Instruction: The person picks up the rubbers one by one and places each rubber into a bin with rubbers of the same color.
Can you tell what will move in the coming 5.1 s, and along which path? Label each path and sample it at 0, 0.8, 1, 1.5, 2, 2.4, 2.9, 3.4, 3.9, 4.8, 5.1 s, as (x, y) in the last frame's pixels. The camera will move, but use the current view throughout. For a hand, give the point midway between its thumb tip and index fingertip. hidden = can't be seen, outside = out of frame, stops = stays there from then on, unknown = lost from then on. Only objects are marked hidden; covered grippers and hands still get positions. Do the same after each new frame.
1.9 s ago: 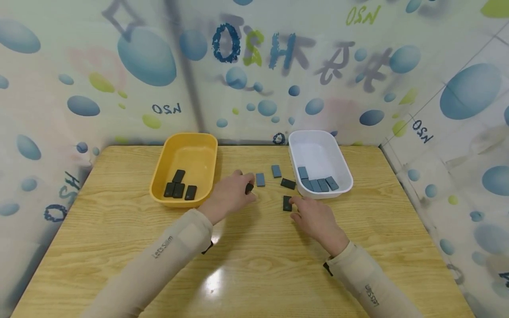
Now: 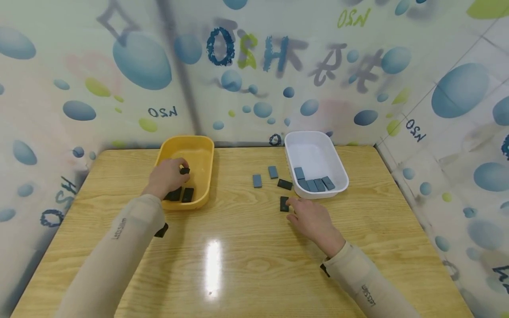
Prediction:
left hand: (183, 172) (185, 174) (183, 175) (182, 175) (182, 168) (200, 169) (227, 186) (237, 202) (237, 208) stops
right hand: (283, 211) (282, 213) (282, 214) (282, 215) (280, 215) (279, 214) (280, 214) (275, 214) (272, 212) (256, 190) (252, 182)

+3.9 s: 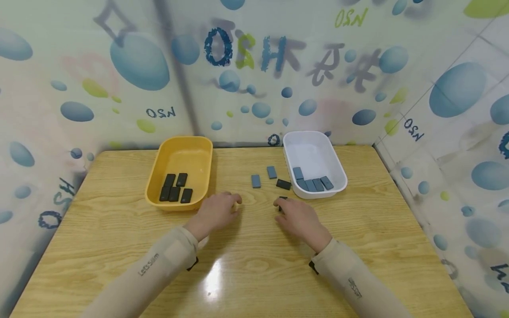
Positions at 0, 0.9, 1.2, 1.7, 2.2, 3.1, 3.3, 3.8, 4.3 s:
right hand: (271, 212) (255, 190) (251, 182) stops

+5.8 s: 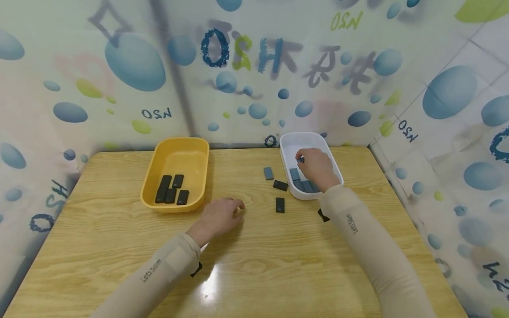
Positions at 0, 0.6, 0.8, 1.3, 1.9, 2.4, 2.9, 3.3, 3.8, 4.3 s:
blue rubber: (301, 160) (305, 163) (306, 166) (304, 171) stops
left hand: (238, 213) (237, 214) (237, 214) (237, 214) (237, 214) (240, 214) (247, 213) (252, 212) (261, 211) (270, 205)
right hand: (293, 161) (299, 165) (298, 167) (298, 171) (297, 170) (295, 168) (287, 175) (284, 187) (287, 206) (289, 214)

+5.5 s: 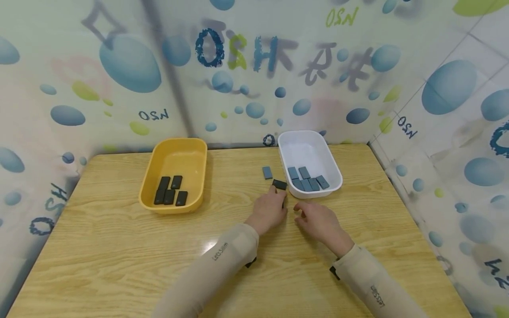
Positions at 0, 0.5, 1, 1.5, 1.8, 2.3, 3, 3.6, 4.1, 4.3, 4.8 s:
black rubber: (283, 204) (284, 202) (282, 202) (277, 203) (274, 203) (270, 204) (258, 201) (244, 194) (225, 179) (216, 173) (195, 165)
left hand: (281, 203) (280, 202) (280, 203) (277, 202) (275, 204) (271, 204) (259, 201) (246, 193) (227, 179) (218, 174) (197, 167)
right hand: (292, 215) (292, 215) (292, 215) (291, 216) (290, 216) (287, 217) (283, 218) stops

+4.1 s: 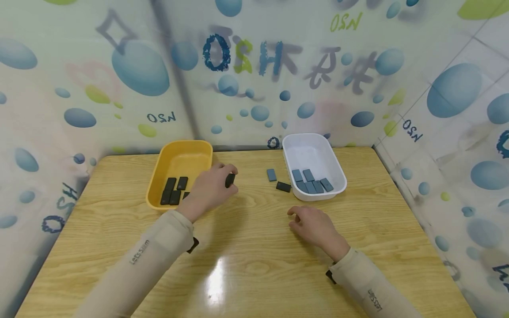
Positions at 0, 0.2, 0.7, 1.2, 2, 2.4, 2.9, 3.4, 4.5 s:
black rubber: (230, 180) (221, 174) (201, 166) (195, 172) (196, 180) (197, 181) (193, 184) stops
left hand: (232, 180) (223, 175) (203, 169) (194, 174) (194, 180) (193, 182) (193, 177) (197, 168) (233, 199)

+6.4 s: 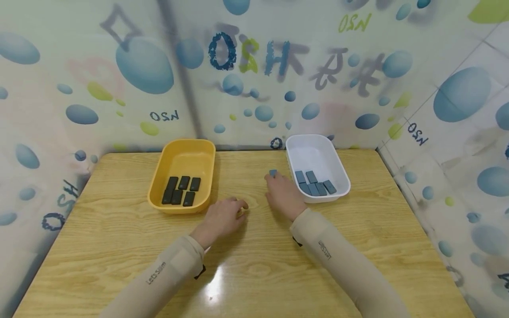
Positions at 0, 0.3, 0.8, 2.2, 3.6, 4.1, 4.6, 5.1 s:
blue rubber: (274, 173) (274, 173) hidden hidden hidden hidden (314, 168) (319, 171)
right hand: (264, 187) (265, 180) (265, 177) (262, 177) (277, 164) (293, 164) (310, 169) (314, 171)

